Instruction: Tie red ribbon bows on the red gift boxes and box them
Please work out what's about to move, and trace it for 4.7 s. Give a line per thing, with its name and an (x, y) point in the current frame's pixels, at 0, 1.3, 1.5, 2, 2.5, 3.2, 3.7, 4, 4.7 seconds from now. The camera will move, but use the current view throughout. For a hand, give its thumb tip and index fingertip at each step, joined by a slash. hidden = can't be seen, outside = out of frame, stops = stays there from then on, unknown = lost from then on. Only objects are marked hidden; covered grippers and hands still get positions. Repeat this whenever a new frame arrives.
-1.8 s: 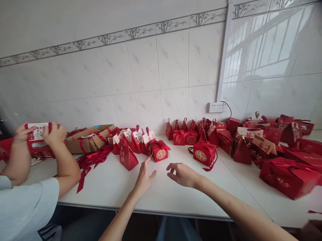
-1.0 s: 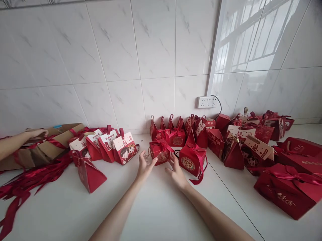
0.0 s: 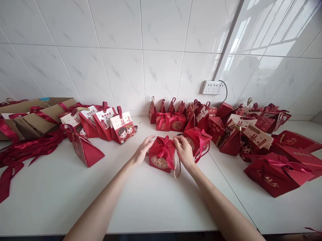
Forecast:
red gift box with ribbon and gold rope handles: (162, 155) (177, 162) (177, 162) (175, 166) (172, 169) (169, 175) (170, 174) (168, 172) (165, 171)
left hand: (153, 140)/(157, 138) (112, 130)/(109, 138) (137, 132)/(137, 137) (166, 154)/(163, 157) (160, 146)/(159, 148) (166, 158)/(166, 163) (163, 152)/(165, 157) (165, 158)/(165, 159) (160, 154)/(160, 154)
right hand: (174, 138)/(172, 140) (233, 129)/(232, 144) (215, 128)/(209, 143) (178, 149)/(180, 151) (178, 148)/(181, 158) (174, 162)/(171, 162) (173, 158)/(172, 160) (171, 155)/(171, 158) (166, 161)/(169, 164)

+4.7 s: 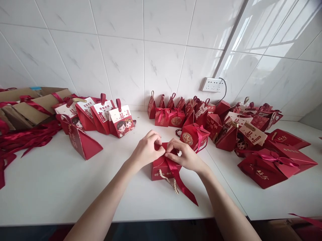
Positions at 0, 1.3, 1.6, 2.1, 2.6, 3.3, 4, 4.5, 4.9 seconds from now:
red gift box with ribbon and gold rope handles: (166, 164) (159, 167) (155, 170) (153, 164) (156, 159) (157, 164) stops
left hand: (160, 148)/(160, 148) (127, 125)/(127, 126) (136, 106)/(137, 106) (153, 98)/(156, 101) (158, 110)/(152, 122) (147, 153)/(149, 153) (141, 149)/(147, 148) (150, 152)/(147, 153) (144, 153)/(147, 154)
right hand: (166, 155)/(168, 158) (163, 149)/(168, 151) (170, 122)/(174, 131) (178, 103)/(176, 108) (182, 99)/(182, 107) (172, 155)/(174, 158) (169, 147)/(172, 151) (171, 155)/(176, 157) (168, 149)/(169, 148)

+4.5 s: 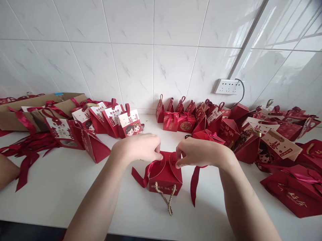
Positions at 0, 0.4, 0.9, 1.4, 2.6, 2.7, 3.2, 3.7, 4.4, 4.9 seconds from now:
left hand: (158, 161)/(155, 161) (152, 160)/(155, 163) (151, 160)/(152, 161) (154, 159)/(152, 160) (157, 158)/(147, 157) (154, 157)/(143, 153) (147, 137)/(137, 144) unknown
right hand: (180, 165)/(186, 167) (178, 157)/(178, 156) (180, 156)/(187, 163) (178, 157)/(186, 163) (185, 158)/(194, 167) (188, 158)/(197, 168) (203, 150)/(197, 151) (198, 128)/(193, 132) (183, 119)/(179, 127) (181, 109)/(182, 128)

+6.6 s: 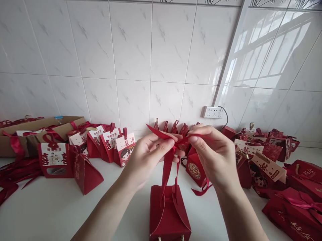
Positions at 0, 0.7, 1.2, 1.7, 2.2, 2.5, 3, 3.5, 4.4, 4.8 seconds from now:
red gift box with ribbon and gold rope handles: (170, 214) (170, 223) (172, 226) (182, 220) outside outside outside outside outside outside
left hand: (176, 139)/(179, 141) (175, 153)/(183, 157) (181, 168)/(194, 178) (175, 158)/(194, 164) (183, 165)/(195, 171) (197, 172)/(205, 176) (165, 172)/(161, 171) (146, 177)/(142, 177) (174, 219)/(172, 221) outside
right hand: (189, 138)/(189, 138) (176, 167)/(169, 148) (175, 177)/(169, 155) (179, 162)/(176, 164) (190, 172)/(177, 156) (227, 158)/(219, 153) (296, 230)/(290, 219) outside outside outside

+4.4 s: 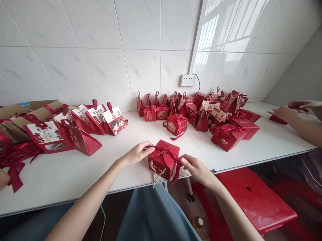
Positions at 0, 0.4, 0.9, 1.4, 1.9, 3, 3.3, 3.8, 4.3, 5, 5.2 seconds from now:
red gift box with ribbon and gold rope handles: (164, 160) (167, 165) (166, 164) (166, 165) (167, 166) stops
left hand: (154, 148)/(154, 151) (156, 154)/(150, 165) (153, 155)/(144, 165) (152, 157)/(148, 163) (151, 157)/(142, 166) (150, 156)/(145, 167) (152, 156)/(146, 162) (152, 159)/(148, 167) (163, 148)/(162, 148) (164, 151)/(159, 152) (155, 156)/(152, 161)
right hand: (181, 158)/(180, 166) (179, 154)/(181, 164) (180, 157)/(182, 165) (180, 153)/(182, 166) (182, 156)/(189, 168) (185, 157)/(184, 165) (171, 154)/(168, 160) (168, 150)/(165, 154) (166, 150)/(174, 148) (165, 150)/(164, 152) (165, 150)/(165, 153)

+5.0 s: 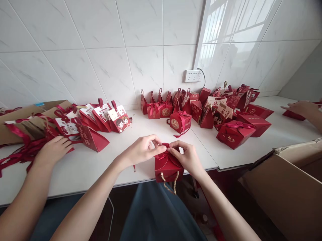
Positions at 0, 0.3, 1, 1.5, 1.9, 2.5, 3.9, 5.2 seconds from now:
left hand: (166, 149)/(162, 149) (157, 153)/(154, 157) (157, 144)/(159, 149) (152, 152)/(156, 156) (166, 144)/(167, 151) (164, 142)/(163, 144) (166, 145)/(166, 155) (154, 153)/(152, 163)
right hand: (167, 148)/(167, 149) (167, 148)/(167, 150) (167, 148)/(165, 149) (167, 148)/(166, 150) (168, 151)/(165, 153) (169, 149)/(166, 150) (173, 149)/(172, 150) (187, 163)/(181, 162)

